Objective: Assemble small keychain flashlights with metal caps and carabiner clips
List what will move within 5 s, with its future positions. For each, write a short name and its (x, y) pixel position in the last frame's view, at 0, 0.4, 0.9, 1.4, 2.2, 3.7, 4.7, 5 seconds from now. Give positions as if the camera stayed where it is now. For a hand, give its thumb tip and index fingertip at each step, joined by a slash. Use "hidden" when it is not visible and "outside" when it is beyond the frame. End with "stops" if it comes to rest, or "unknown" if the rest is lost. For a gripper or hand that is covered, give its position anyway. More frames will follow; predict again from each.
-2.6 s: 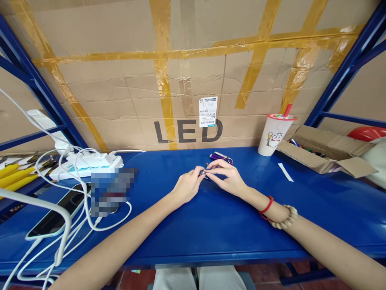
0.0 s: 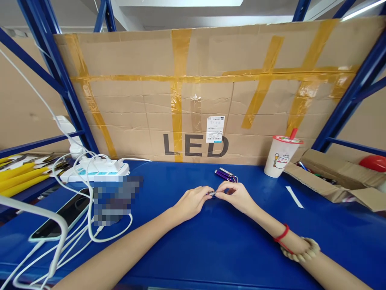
right hand: (214, 193)/(216, 195) (213, 195)/(216, 198) (213, 191)/(214, 194) (214, 191)/(212, 189) (216, 192)/(211, 188) (213, 192)/(214, 195) stops

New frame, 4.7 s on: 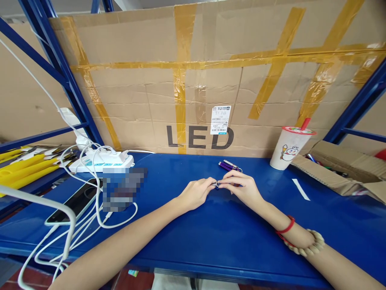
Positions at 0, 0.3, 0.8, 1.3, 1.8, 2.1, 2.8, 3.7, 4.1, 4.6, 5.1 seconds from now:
right hand: (221, 184)/(218, 184) (221, 186)/(218, 186) (219, 188)/(220, 189) (217, 186)/(220, 190) (218, 183)/(219, 185) (218, 181)/(217, 182) (221, 183)/(214, 178) (224, 185)/(219, 187) (219, 186)/(221, 188) (219, 183)/(220, 182) (225, 184)/(219, 184)

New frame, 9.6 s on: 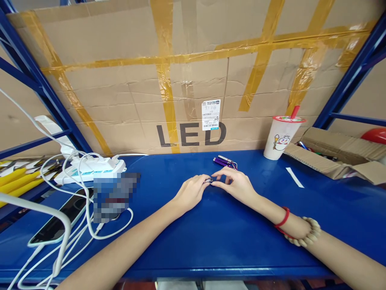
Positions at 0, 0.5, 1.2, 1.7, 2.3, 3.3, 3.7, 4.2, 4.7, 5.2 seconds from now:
blue flashlight body: (209, 180) (201, 179) (203, 180) (204, 182) (204, 183) (208, 177) (208, 177) (207, 179) (210, 170) (214, 167)
blue cap with carabiner clip: hidden (224, 186) (218, 185) (215, 189) (215, 189) (219, 181) (219, 180) (218, 181) (224, 172) (225, 171)
left hand: (208, 183)/(211, 182) (205, 181)/(203, 181) (205, 180)/(204, 184) (206, 182)/(206, 186) (205, 184)/(206, 187) (208, 183)/(207, 187) (207, 182)/(206, 184) (207, 181)/(208, 180) (203, 181)/(203, 170) (202, 182)/(205, 175)
right hand: (212, 182)/(213, 177) (212, 189)/(212, 189) (210, 190)/(206, 177) (210, 191)/(208, 191) (209, 189)/(210, 192) (214, 180)/(210, 179) (212, 180)/(210, 181) (210, 183)/(206, 169) (220, 171)/(218, 170) (222, 170)/(222, 161)

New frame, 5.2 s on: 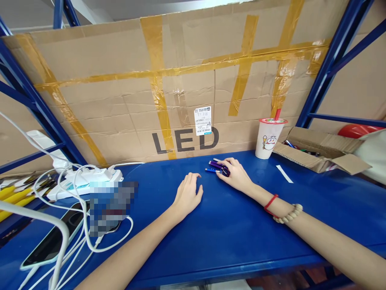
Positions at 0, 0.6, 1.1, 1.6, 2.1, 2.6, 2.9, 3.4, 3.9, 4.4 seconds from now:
blue flashlight body: (210, 170) (210, 170) (210, 171) (206, 180) (203, 183) (202, 188) (195, 183) (172, 176) (172, 175) (180, 179)
blue cap with carabiner clip: (221, 172) (221, 172) (221, 173) (216, 177) (215, 183) (212, 186) (204, 182) (177, 176) (177, 175) (184, 177)
bunch of purple keychain flashlights: (219, 166) (217, 167) (217, 167) (215, 173) (209, 180) (204, 181) (197, 177) (172, 173) (172, 173) (163, 174)
left hand: (199, 185)/(202, 179) (200, 185)/(203, 181) (200, 186)/(203, 182) (202, 186)/(204, 182) (210, 189)/(205, 174) (207, 188)/(210, 182) (198, 182)/(195, 181) (166, 179)/(166, 176) (169, 176)/(168, 170) (180, 180)/(176, 179)
right hand: (218, 173)/(217, 164) (216, 175)/(216, 161) (216, 175)/(214, 163) (213, 178)/(209, 171) (211, 185)/(203, 180) (214, 179)/(209, 183) (215, 177)/(211, 181) (216, 179)/(212, 183) (216, 182)/(210, 184) (214, 183)/(209, 182)

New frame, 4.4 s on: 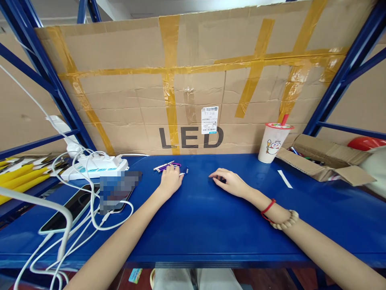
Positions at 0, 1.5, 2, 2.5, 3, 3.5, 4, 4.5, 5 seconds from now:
blue flashlight body: (182, 173) (202, 181) (202, 182) (203, 178) (203, 180) (205, 181) (203, 177) (206, 176) (208, 177)
blue cap with carabiner clip: (186, 172) (211, 182) (213, 184) (216, 175) (214, 174) (213, 173) (217, 169) (222, 175) (222, 175)
left hand: (182, 173)/(179, 173) (204, 180)/(202, 183) (205, 182)/(202, 184) (204, 180)/(205, 179) (205, 182)/(206, 178) (207, 182)/(205, 178) (205, 179)/(204, 176) (206, 179)/(207, 177) (206, 179)/(209, 183)
right hand: (214, 180)/(209, 178) (208, 185)/(201, 178) (207, 186)/(207, 188) (211, 175)/(208, 176) (211, 174)/(205, 174) (211, 172)/(205, 172) (216, 171)/(212, 167) (212, 173)/(209, 174) (212, 173)/(211, 176)

